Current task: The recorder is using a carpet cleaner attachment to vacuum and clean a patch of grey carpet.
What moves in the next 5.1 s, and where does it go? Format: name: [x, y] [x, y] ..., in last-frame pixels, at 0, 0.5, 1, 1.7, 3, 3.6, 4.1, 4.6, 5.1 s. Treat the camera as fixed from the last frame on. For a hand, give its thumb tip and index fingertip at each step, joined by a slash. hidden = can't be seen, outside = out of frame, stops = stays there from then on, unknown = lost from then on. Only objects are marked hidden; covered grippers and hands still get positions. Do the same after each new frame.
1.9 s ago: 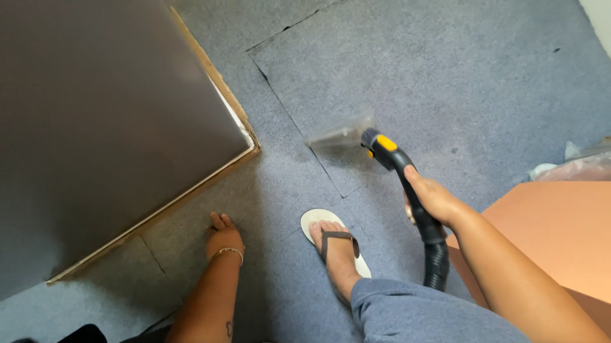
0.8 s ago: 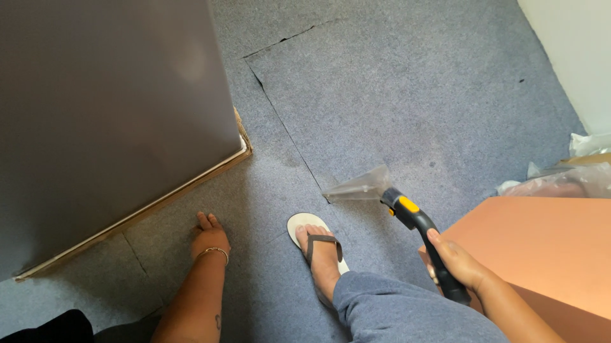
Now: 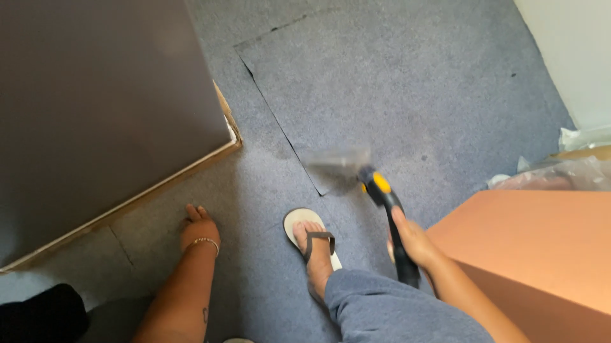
black carpet cleaner attachment with clear nozzle and hose: [382, 191] [371, 176] [339, 164] [321, 166] [375, 221] [366, 213] [317, 125] [350, 183] [376, 222]
left hand: [206, 234]/[197, 205] [206, 236]/[197, 205] [205, 218]/[192, 200] [197, 251]/[186, 212] [173, 265]/[168, 223] [170, 263]/[166, 223] [175, 267]/[169, 224] [172, 268]/[167, 226] [177, 270]/[165, 226]
right hand: [398, 211]/[393, 241] [382, 196]/[376, 225] [355, 185]/[355, 215] [340, 184]/[346, 214] [395, 244]/[403, 268] [378, 228]/[376, 254] [330, 136]/[335, 169] [367, 199]/[371, 229] [395, 245]/[400, 271]

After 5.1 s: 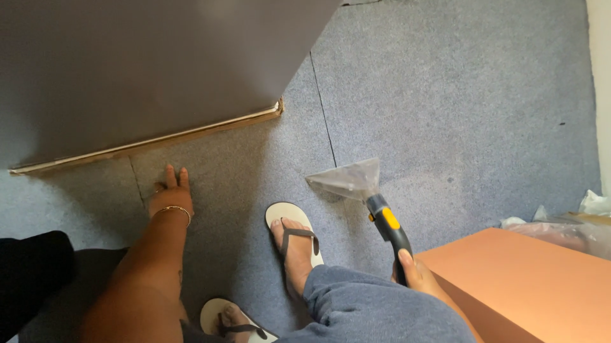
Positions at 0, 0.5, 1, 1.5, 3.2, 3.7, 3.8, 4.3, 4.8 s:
black carpet cleaner attachment with clear nozzle and hose: [390, 227] [393, 251] [397, 111] [435, 162] [513, 39] [504, 58] [490, 76] [468, 135] [462, 171]
left hand: [182, 213]/[181, 167] [186, 212]/[181, 167] [192, 204]/[184, 160] [198, 203]/[178, 161] unknown
right hand: [404, 255]/[398, 281] [404, 272]/[397, 292] [402, 132]/[385, 163] [442, 174]/[423, 205] [521, 38]/[499, 65] [514, 60]/[490, 83] [498, 80]/[478, 100] [473, 147]/[456, 163] [469, 185]/[451, 201]

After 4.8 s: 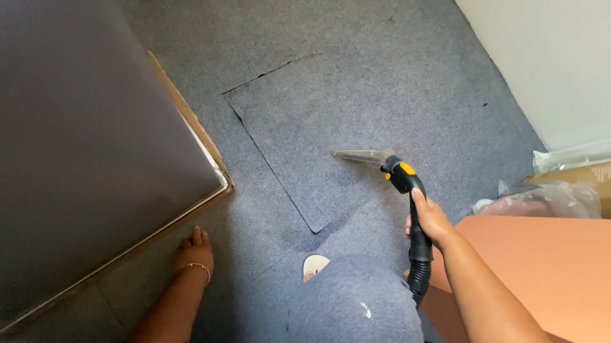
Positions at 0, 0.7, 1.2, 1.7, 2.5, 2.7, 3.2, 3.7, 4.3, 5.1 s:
black carpet cleaner attachment with clear nozzle and hose: [407, 178] [410, 210] [405, 199] [396, 39] [393, 35] [392, 41] [395, 65] [401, 114] [392, 123] [361, 5]
left hand: [202, 249]/[200, 228] [192, 258]/[198, 229] [208, 279]/[192, 242] [211, 275]/[187, 245] [212, 263]/[196, 234] [213, 262]/[197, 232] [216, 261]/[200, 230] [218, 263]/[198, 232] [223, 270]/[200, 238] [224, 259]/[201, 228]
right hand: [416, 189]/[410, 206] [419, 225]/[413, 238] [410, 217]/[403, 232] [400, 39]/[392, 62] [397, 31]/[396, 54] [396, 36]/[397, 58] [401, 63]/[399, 85] [409, 121]/[406, 148] [399, 135]/[395, 152] outside/[365, 21]

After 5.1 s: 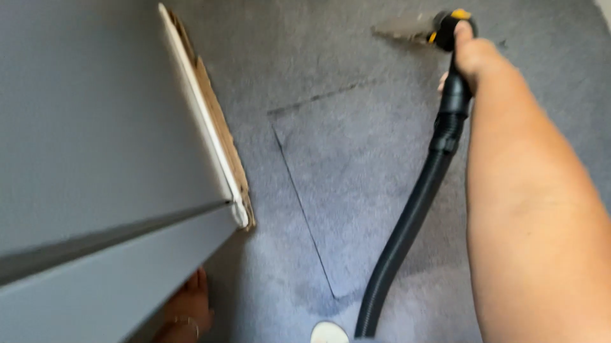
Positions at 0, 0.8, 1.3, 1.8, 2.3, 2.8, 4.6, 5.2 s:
black carpet cleaner attachment with clear nozzle and hose: [455, 30] [449, 69] [451, 102] [456, 204] [417, 158] [404, 114] [370, 25] [373, 59]
right hand: [461, 23]/[457, 53] [454, 66]/[451, 94] [457, 106]/[451, 134] [466, 228]/[459, 254] [424, 178]/[422, 199] [410, 125]/[410, 146] [370, 25]/[379, 58] [374, 61]/[383, 95]

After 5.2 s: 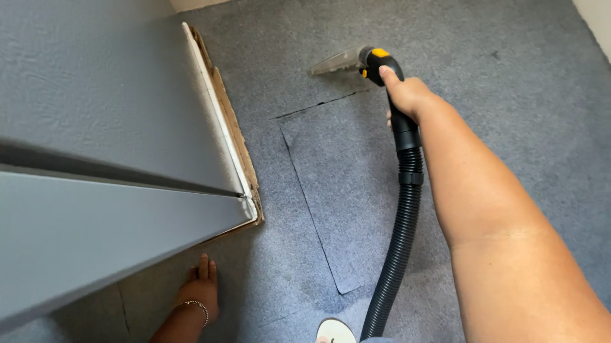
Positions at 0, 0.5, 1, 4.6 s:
black carpet cleaner attachment with clear nozzle and hose: [382, 67] [392, 82] [395, 103] [298, 79]
right hand: [383, 68]/[391, 100] [392, 81]/[403, 112] [397, 103]/[406, 136] [301, 88]/[306, 118]

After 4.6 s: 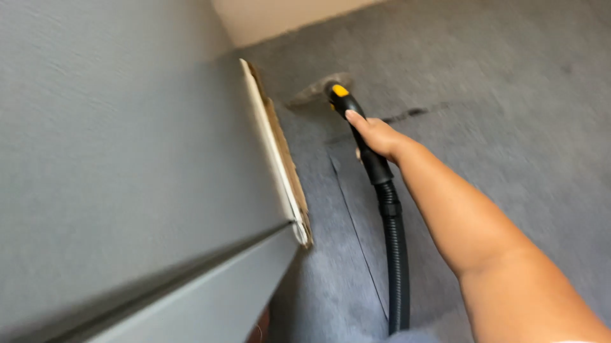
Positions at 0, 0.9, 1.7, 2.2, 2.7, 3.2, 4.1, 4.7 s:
black carpet cleaner attachment with clear nozzle and hose: [346, 103] [440, 333] outside outside outside [527, 199] [432, 122] [436, 149]
right hand: [349, 112]/[352, 141] outside outside outside outside [534, 208]/[515, 224] [432, 129]/[427, 144] [437, 156]/[435, 172]

